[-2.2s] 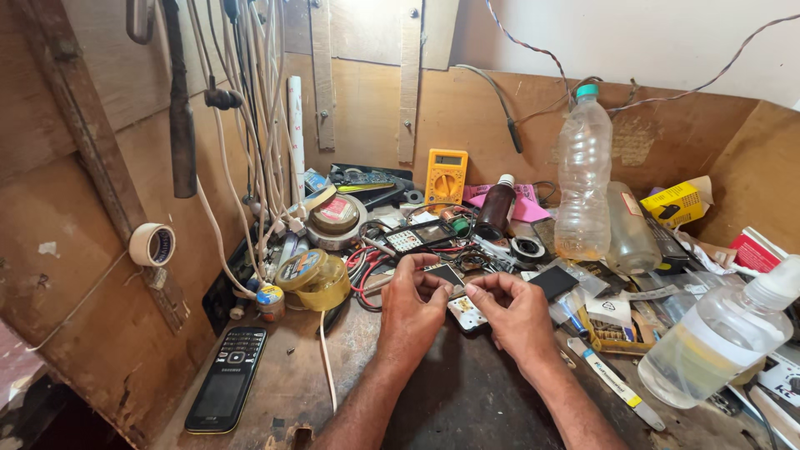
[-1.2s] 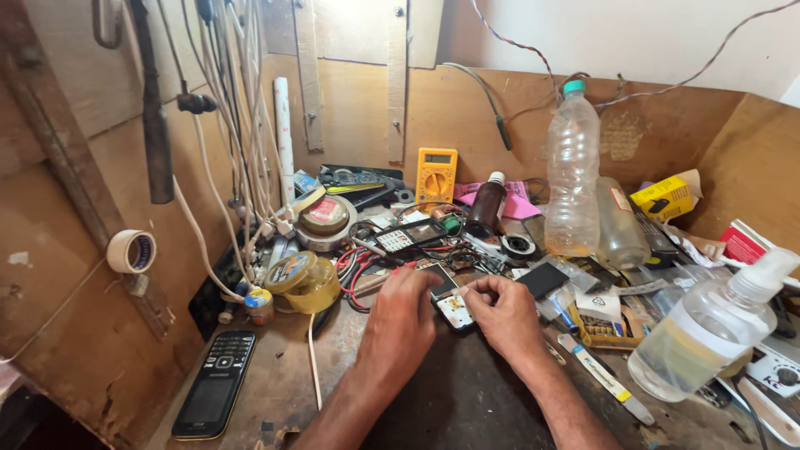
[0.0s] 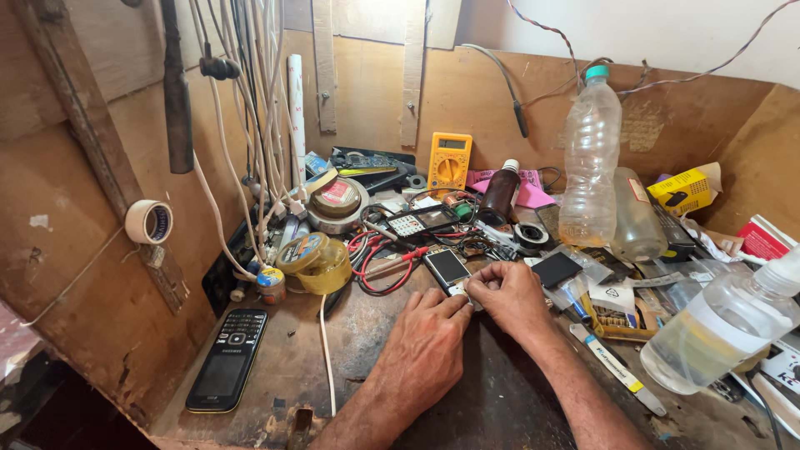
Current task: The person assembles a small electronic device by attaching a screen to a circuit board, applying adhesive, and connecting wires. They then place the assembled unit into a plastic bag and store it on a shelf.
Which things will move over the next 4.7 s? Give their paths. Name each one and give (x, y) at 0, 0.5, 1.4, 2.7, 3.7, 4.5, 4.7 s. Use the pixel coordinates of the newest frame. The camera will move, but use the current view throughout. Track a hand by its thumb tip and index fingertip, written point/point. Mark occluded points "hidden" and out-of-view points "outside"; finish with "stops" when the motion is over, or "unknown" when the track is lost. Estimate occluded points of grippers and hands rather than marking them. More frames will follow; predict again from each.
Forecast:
left hand: (456, 333)/(469, 306) (455, 335)/(468, 310) (457, 334)/(470, 311) (455, 331)/(469, 307) (473, 322)/(467, 291) (467, 325)/(466, 296) (466, 324)/(464, 295)
right hand: (470, 283)/(478, 284) (475, 275)/(489, 270) (496, 307)/(465, 283) (499, 299)/(474, 278) (495, 298)/(474, 282) (496, 300)/(467, 281) (495, 300)/(468, 282)

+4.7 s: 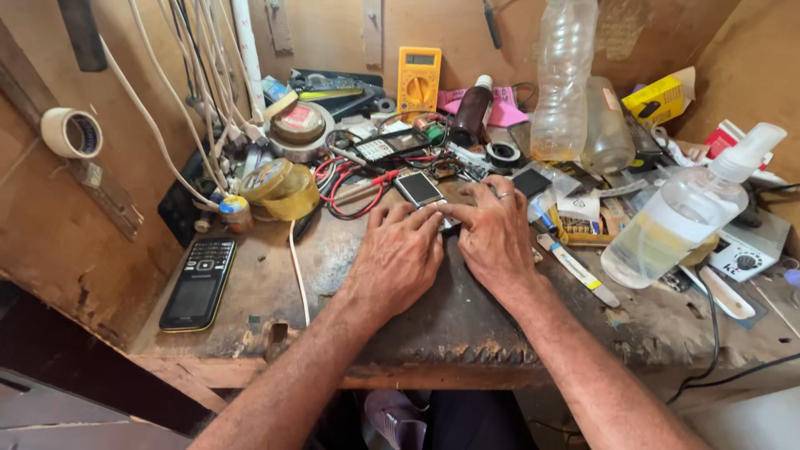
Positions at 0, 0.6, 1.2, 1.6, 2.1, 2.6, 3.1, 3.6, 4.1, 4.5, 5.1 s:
phone body with screen and circuit board: (428, 200) (426, 198) (427, 206) (425, 206) (434, 206) (406, 185) (406, 185) (406, 185) (406, 185) (431, 200) (432, 202)
black phone front cover with keypad: (390, 145) (390, 145) (390, 145) (395, 142) (417, 160) (425, 163) (439, 175) (437, 178) (437, 181) (431, 190) (432, 196)
left hand: (438, 244)/(436, 217) (439, 238)/(436, 207) (385, 159)/(377, 136) (376, 163)/(367, 140) (417, 188)/(393, 159) (413, 178)/(426, 184) (428, 195)/(437, 197) (427, 195)/(430, 199) (406, 183)/(425, 194) (396, 175)/(422, 197) (399, 170)/(415, 201)
right hand: (467, 221)/(440, 205) (458, 212)/(453, 179) (426, 229)/(444, 186) (421, 225)/(445, 187) (431, 209)/(457, 182) (457, 193)/(460, 184) (458, 195)/(455, 187) (433, 209)/(458, 181) (434, 217)/(454, 183) (431, 219)/(451, 184) (425, 221)/(444, 192)

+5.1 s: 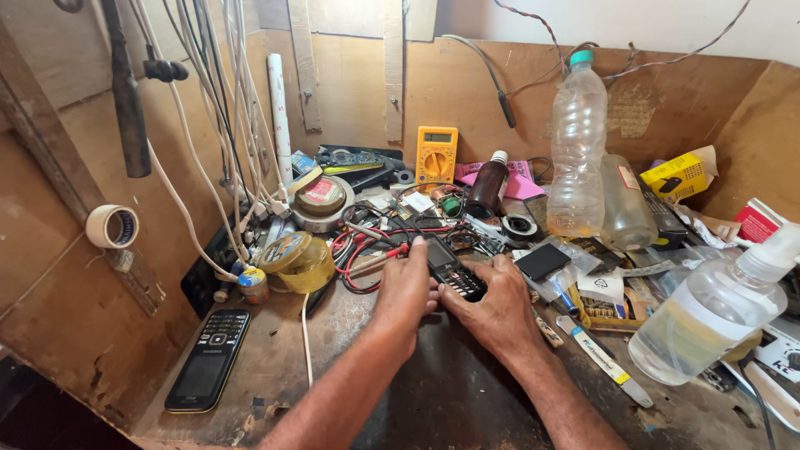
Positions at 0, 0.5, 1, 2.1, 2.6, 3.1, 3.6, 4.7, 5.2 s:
phone body with screen and circuit board: (452, 273) (449, 273) (454, 275) (452, 264) (458, 273) (458, 268) (456, 264) (493, 238) (461, 280)
black phone front cover with keypad: (452, 269) (449, 270) (454, 272) (452, 258) (455, 257) (458, 251) (457, 248) (492, 230) (465, 266)
left hand: (420, 241)/(436, 271) (407, 241)/(399, 247) (427, 248)/(431, 239) (427, 272)/(430, 249) (434, 271)/(439, 254) (434, 274)/(434, 251) (435, 269)/(430, 242) (470, 258)/(472, 236) (425, 275)/(439, 258)
right hand: (446, 293)/(465, 263) (446, 294)/(463, 264) (448, 295)/(466, 265) (475, 271)/(478, 256) (488, 268)/(485, 260) (481, 277)/(482, 252) (480, 272)/(482, 249) (485, 259)/(491, 230) (466, 277)/(472, 254)

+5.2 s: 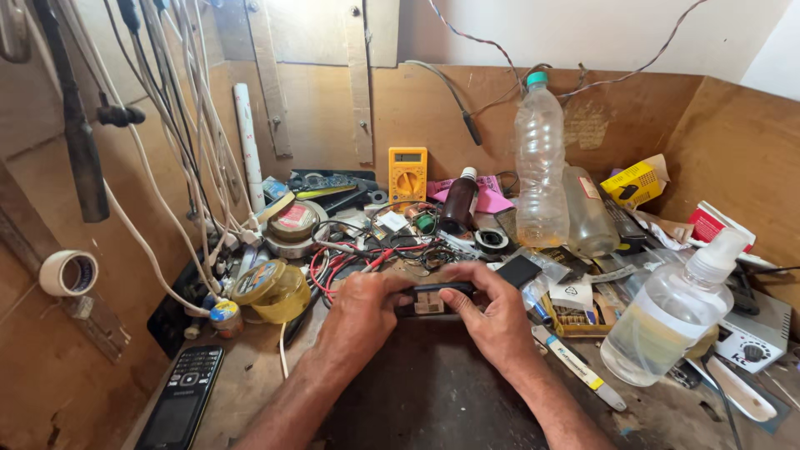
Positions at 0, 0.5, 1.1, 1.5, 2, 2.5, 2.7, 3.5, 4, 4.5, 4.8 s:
phone body with screen and circuit board: (432, 301) (426, 305) (409, 303) (420, 292) (412, 285) stops
black phone front cover with keypad: (435, 288) (422, 293) (405, 326) (424, 307) (436, 302) (436, 302) (436, 302) (436, 302) (436, 302) (436, 302) hidden
small clear plastic bag: (546, 271) (546, 271) (546, 271) (546, 271) (546, 271) (546, 271) (550, 270) (562, 268) (540, 262) (514, 255) (480, 303)
flat black phone part with label: (518, 271) (518, 271) (518, 271) (518, 271) (518, 271) (518, 271) hidden hidden hidden (513, 254) (484, 314)
left hand: (402, 295)/(415, 277) (394, 301)/(406, 279) (402, 298)/(381, 276) (408, 303)/(393, 275) (412, 292)/(404, 261) (542, 284)/(512, 270) (548, 293)/(518, 276) (540, 282)/(536, 279) (525, 282)/(529, 276) (488, 253)/(479, 246) (466, 296)/(471, 290)
right hand: (442, 294)/(447, 270) (448, 295)/(449, 285) (435, 305)/(446, 263) (460, 321)/(464, 302) (499, 364)/(510, 341) (505, 360)/(511, 342) (506, 360)/(514, 350) (508, 358)/(518, 339) (509, 362)/(518, 345) (527, 343)/(530, 329) (505, 320)/(489, 304)

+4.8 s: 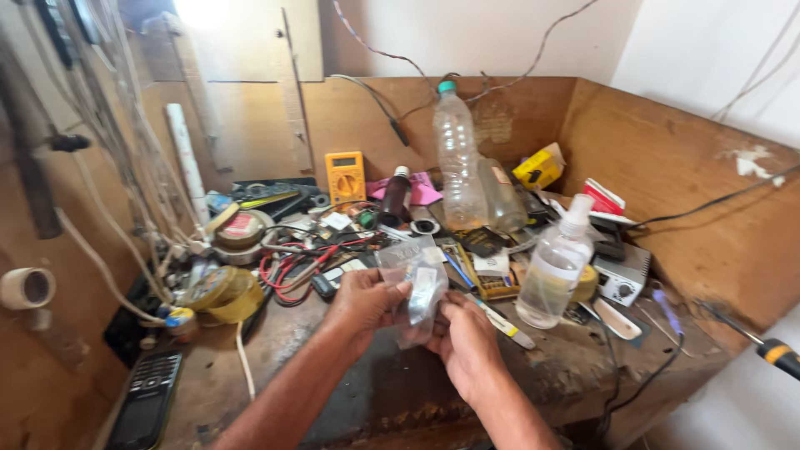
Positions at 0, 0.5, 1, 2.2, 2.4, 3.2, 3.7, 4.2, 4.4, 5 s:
small clear plastic bag: (414, 285) (378, 260) (369, 267) (380, 286) (374, 287) (371, 305) (377, 313) (367, 303) (369, 298) (385, 278)
flat black phone part with label: (424, 297) (420, 303) (441, 295) (447, 282) (449, 273) (412, 268) (406, 286) (383, 283) (382, 281) (390, 293)
left hand: (407, 284)/(412, 278) (369, 261)/(369, 267) (363, 262)/(365, 272) (379, 283)/(382, 279) (372, 286)/(373, 286) (369, 300)/(375, 296) (379, 305)/(381, 299) (371, 283)/(378, 280) (369, 280)/(376, 276) (386, 304)/(388, 286)
right hand: (443, 301)/(429, 289) (441, 284)/(424, 288) (428, 292)/(436, 284) (424, 268)/(424, 272) (439, 263)/(431, 263) (420, 266)/(417, 255) (411, 284)/(417, 277) (413, 252)/(412, 256) (405, 261)/(407, 273) (401, 231)/(404, 245)

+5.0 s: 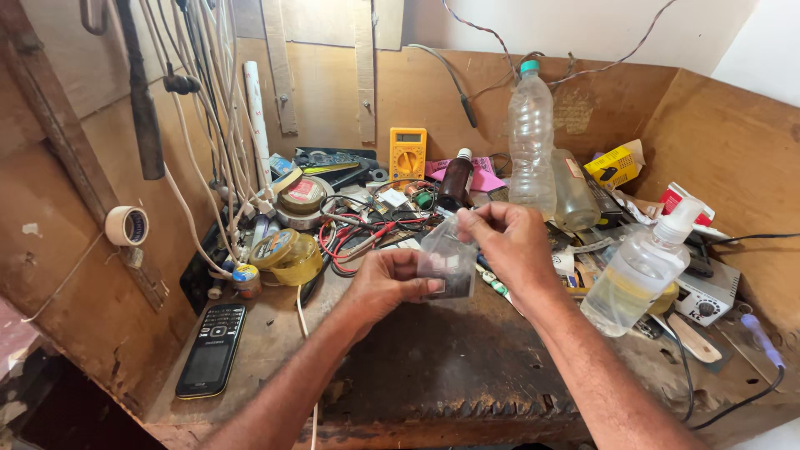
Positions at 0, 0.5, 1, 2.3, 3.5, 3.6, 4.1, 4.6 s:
small clear plastic bag: (448, 259) (432, 255) (436, 266) (445, 279) (449, 288) (448, 288) (451, 292) (439, 288)
flat black phone part with label: (444, 275) (434, 283) (432, 289) (442, 293) (451, 302) (449, 300) (450, 301) (440, 297)
left hand: (438, 285)/(440, 267) (419, 270)/(422, 265) (415, 278)/(416, 272) (433, 280)/(423, 265) (434, 268)/(437, 274) (432, 265)/(437, 270) (431, 285)/(449, 258) (425, 293)/(431, 274)
right hand: (463, 213)/(463, 228) (446, 269)/(445, 263) (449, 279)/(445, 274) (453, 269)/(452, 269) (463, 263)/(465, 256) (462, 264)/(465, 256) (462, 266)/(470, 262) (455, 278)/(461, 260)

